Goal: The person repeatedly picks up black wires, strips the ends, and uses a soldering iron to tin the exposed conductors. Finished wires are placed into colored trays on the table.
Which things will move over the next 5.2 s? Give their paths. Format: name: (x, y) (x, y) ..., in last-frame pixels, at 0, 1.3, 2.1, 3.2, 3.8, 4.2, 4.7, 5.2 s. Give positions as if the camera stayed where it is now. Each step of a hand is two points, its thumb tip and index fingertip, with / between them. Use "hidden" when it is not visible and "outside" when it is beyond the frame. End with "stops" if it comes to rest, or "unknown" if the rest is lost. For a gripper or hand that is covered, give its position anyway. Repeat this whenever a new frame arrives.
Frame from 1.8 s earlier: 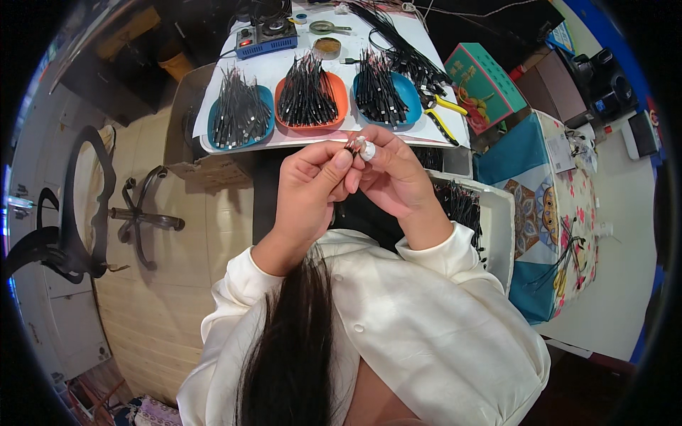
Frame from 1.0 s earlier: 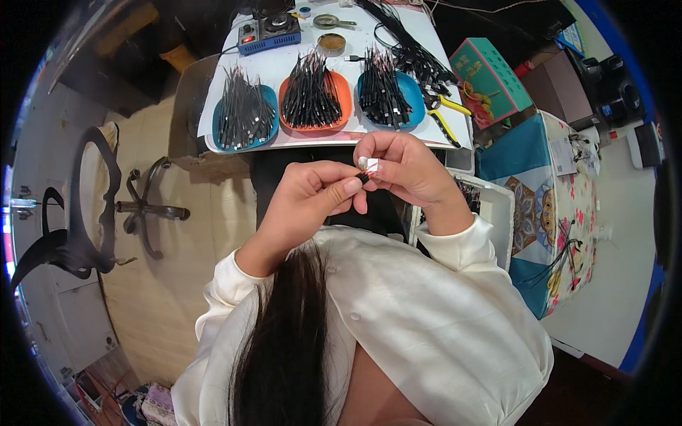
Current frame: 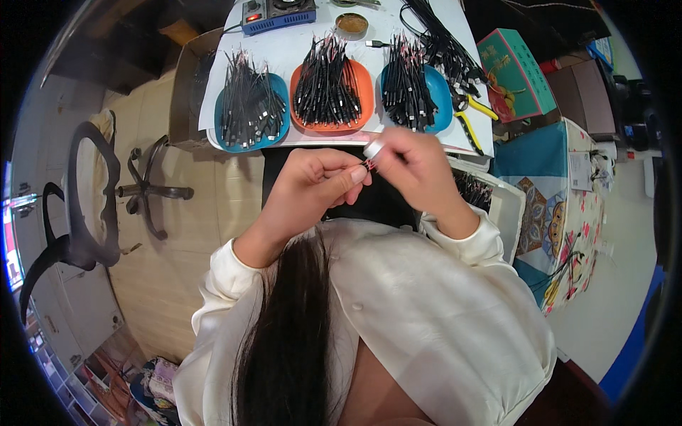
black multi-lead cable bundle: (364, 166) (359, 168) (367, 167) (359, 187) (360, 196) (375, 201) (358, 194) (362, 198)
left hand: (355, 171)/(361, 181) (342, 181)/(355, 159) (354, 178)/(365, 160) (353, 189)/(362, 184) (352, 193)/(362, 193) (348, 200)/(370, 194) (346, 193)/(359, 192) (355, 204)/(368, 197)
right hand: (387, 138)/(399, 147) (377, 169)/(370, 164) (385, 175)/(388, 166) (377, 179)/(371, 171) (391, 199)/(383, 185) (383, 203)/(380, 202) (381, 190)/(374, 180) (376, 201)/(379, 194)

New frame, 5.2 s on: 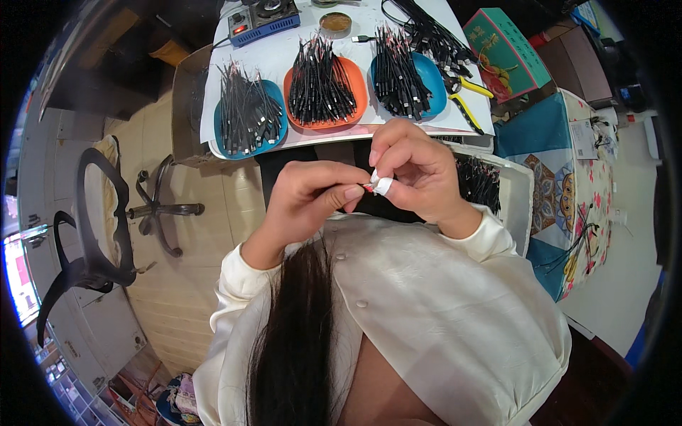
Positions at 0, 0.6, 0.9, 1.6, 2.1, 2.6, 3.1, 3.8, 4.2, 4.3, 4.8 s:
black multi-lead cable bundle: (363, 186) (358, 175) (359, 159) (318, 31) (315, 26) (308, 32) (307, 32) (305, 24) (254, 8) (250, 11) (250, 16)
left hand: (357, 194)/(369, 185) (351, 181)/(359, 169) (341, 176)/(357, 153) (305, 39)/(305, 35) (315, 26)/(314, 25) (308, 32)/(308, 30) (308, 31)/(307, 29) (305, 24)/(304, 22) (253, 7)/(253, 7) (249, 11)/(248, 10) (249, 15)/(248, 14)
right hand: (377, 187)/(379, 180) (377, 183)/(378, 170) (368, 162)/(379, 149) (367, 172)/(365, 163) (368, 182)/(368, 175) stops

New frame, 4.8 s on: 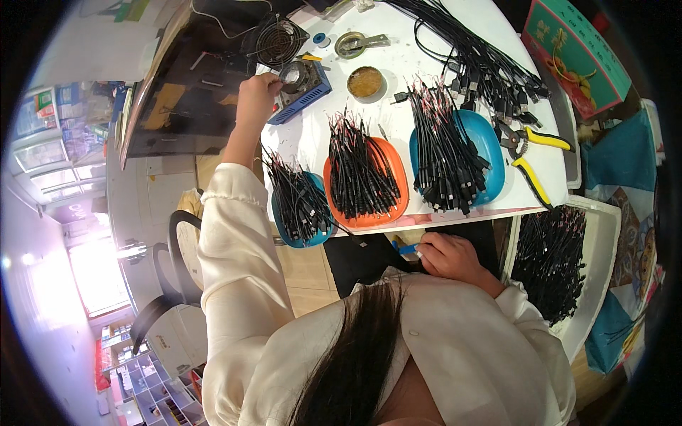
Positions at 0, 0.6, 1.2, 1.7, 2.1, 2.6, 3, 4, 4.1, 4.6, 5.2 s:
black multi-lead cable bundle: (280, 84) (282, 82) (307, 213) (576, 340) (613, 302) hidden hidden hidden hidden hidden hidden
short black cable with silver plug: hidden hidden hidden hidden hidden hidden hidden (281, 206) (275, 214) (333, 268) (340, 277)
left hand: (278, 85)/(279, 81) (281, 83)/(279, 82) (300, 219)/(297, 207) (461, 396)/(492, 367) (442, 260)/(450, 240) (311, 234)/(312, 227) (318, 184)/(308, 188) (284, 210)/(284, 213) (278, 223)/(275, 219) (338, 280)/(337, 275) (337, 282)/(347, 281)
right hand: (426, 255)/(425, 249) (426, 254)/(425, 248) (413, 258)/(401, 244) (516, 363)/(523, 343) (603, 308)/(601, 308) (570, 247)/(575, 255) (408, 241)/(421, 238) (363, 230)/(372, 225) (354, 229)/(361, 223) (334, 269)/(328, 252) (342, 262)/(337, 257)

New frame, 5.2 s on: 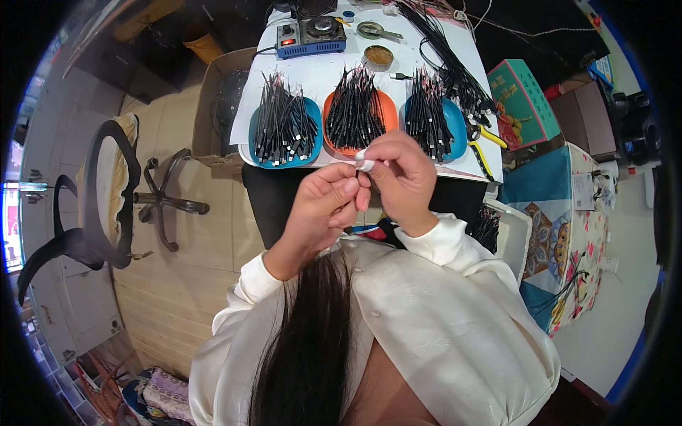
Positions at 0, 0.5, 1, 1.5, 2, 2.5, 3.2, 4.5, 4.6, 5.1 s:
short black cable with silver plug: (357, 174) (345, 165) (350, 168) (349, 176) (324, 161) (320, 164) (324, 165) (372, 142) (376, 144) (386, 154)
short black cable: hidden hidden hidden hidden hidden hidden (377, 102) (371, 161) (378, 146) (387, 154)
left hand: (350, 181)/(362, 180) (345, 177)/(352, 168) (348, 173)/(357, 168) (346, 184)/(351, 174) (323, 166)/(329, 158) (317, 167)/(323, 160) (322, 167)/(330, 167) (367, 145)/(374, 133) (370, 147)/(374, 136) (378, 158)/(386, 149)
right hand: (366, 156)/(366, 148) (360, 151)/(352, 142) (360, 159)/(355, 153) (357, 166)/(348, 160) (372, 107)/(380, 107) (353, 95)/(366, 97) (369, 112)/(382, 112) (383, 160)/(385, 150) (393, 156)/(393, 145) (401, 151)/(400, 143)

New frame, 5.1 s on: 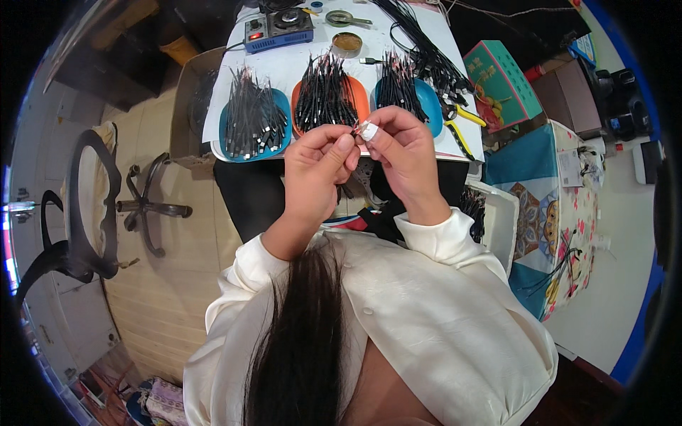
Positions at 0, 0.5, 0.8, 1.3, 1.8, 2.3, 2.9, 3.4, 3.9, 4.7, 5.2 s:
short black cable with silver plug: (353, 135) (371, 161) (350, 144) (347, 140) (353, 119) (365, 125) (369, 131) (371, 143) (364, 143) (381, 162) (350, 132)
short black cable: (354, 135) (372, 161) (351, 144) (348, 141) (354, 119) hidden hidden hidden hidden hidden hidden
short black cable: hidden hidden hidden (408, 92) (421, 95) (368, 143) (370, 132) (373, 143) (370, 147) hidden hidden
left hand: (345, 140)/(353, 130) (366, 166)/(374, 165) (348, 145)/(354, 154) (346, 142)/(356, 145) (351, 120)/(364, 120) (362, 127)/(373, 123) (364, 134)/(376, 137) (364, 146)/(380, 152) (358, 145)/(374, 141) (376, 169)/(381, 162) (347, 134)/(354, 138)
right hand: (368, 131)/(367, 123) (381, 148)/(362, 143) (415, 96)/(418, 96) (410, 94)/(414, 97) (426, 95)/(430, 92) (375, 150)/(381, 141) (381, 124)/(376, 119) (390, 138)/(381, 132) (389, 140)/(383, 129) (392, 147)/(368, 148) (439, 44)/(439, 42)

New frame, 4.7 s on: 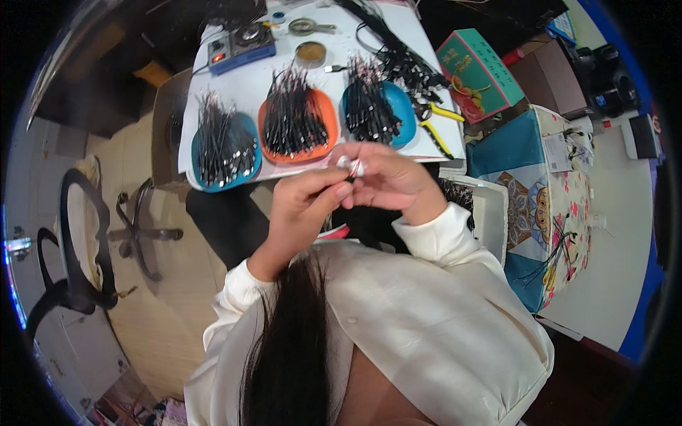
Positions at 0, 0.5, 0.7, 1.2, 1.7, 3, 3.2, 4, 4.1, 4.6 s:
short black cable with silver plug: (350, 180) (316, 151) (304, 152) (295, 152) (242, 159) (295, 154) (304, 158) (318, 175) (320, 176) (316, 180)
long black USB cable: hidden hidden (379, 56) outside (619, 109) (309, 211) (308, 226) (317, 233) (316, 229) (312, 224)
left hand: (345, 188)/(350, 179) (314, 154)/(322, 156) (302, 157)/(311, 158) (293, 156)/(305, 153) (239, 167)/(250, 149) (292, 157)/(303, 146) (299, 165)/(313, 162) (313, 181)/(326, 177) (313, 178)/(331, 178) (309, 181)/(323, 185)
right hand: (359, 165)/(335, 167) (409, 40)/(409, 39) (384, 56)/(378, 52) outside unknown

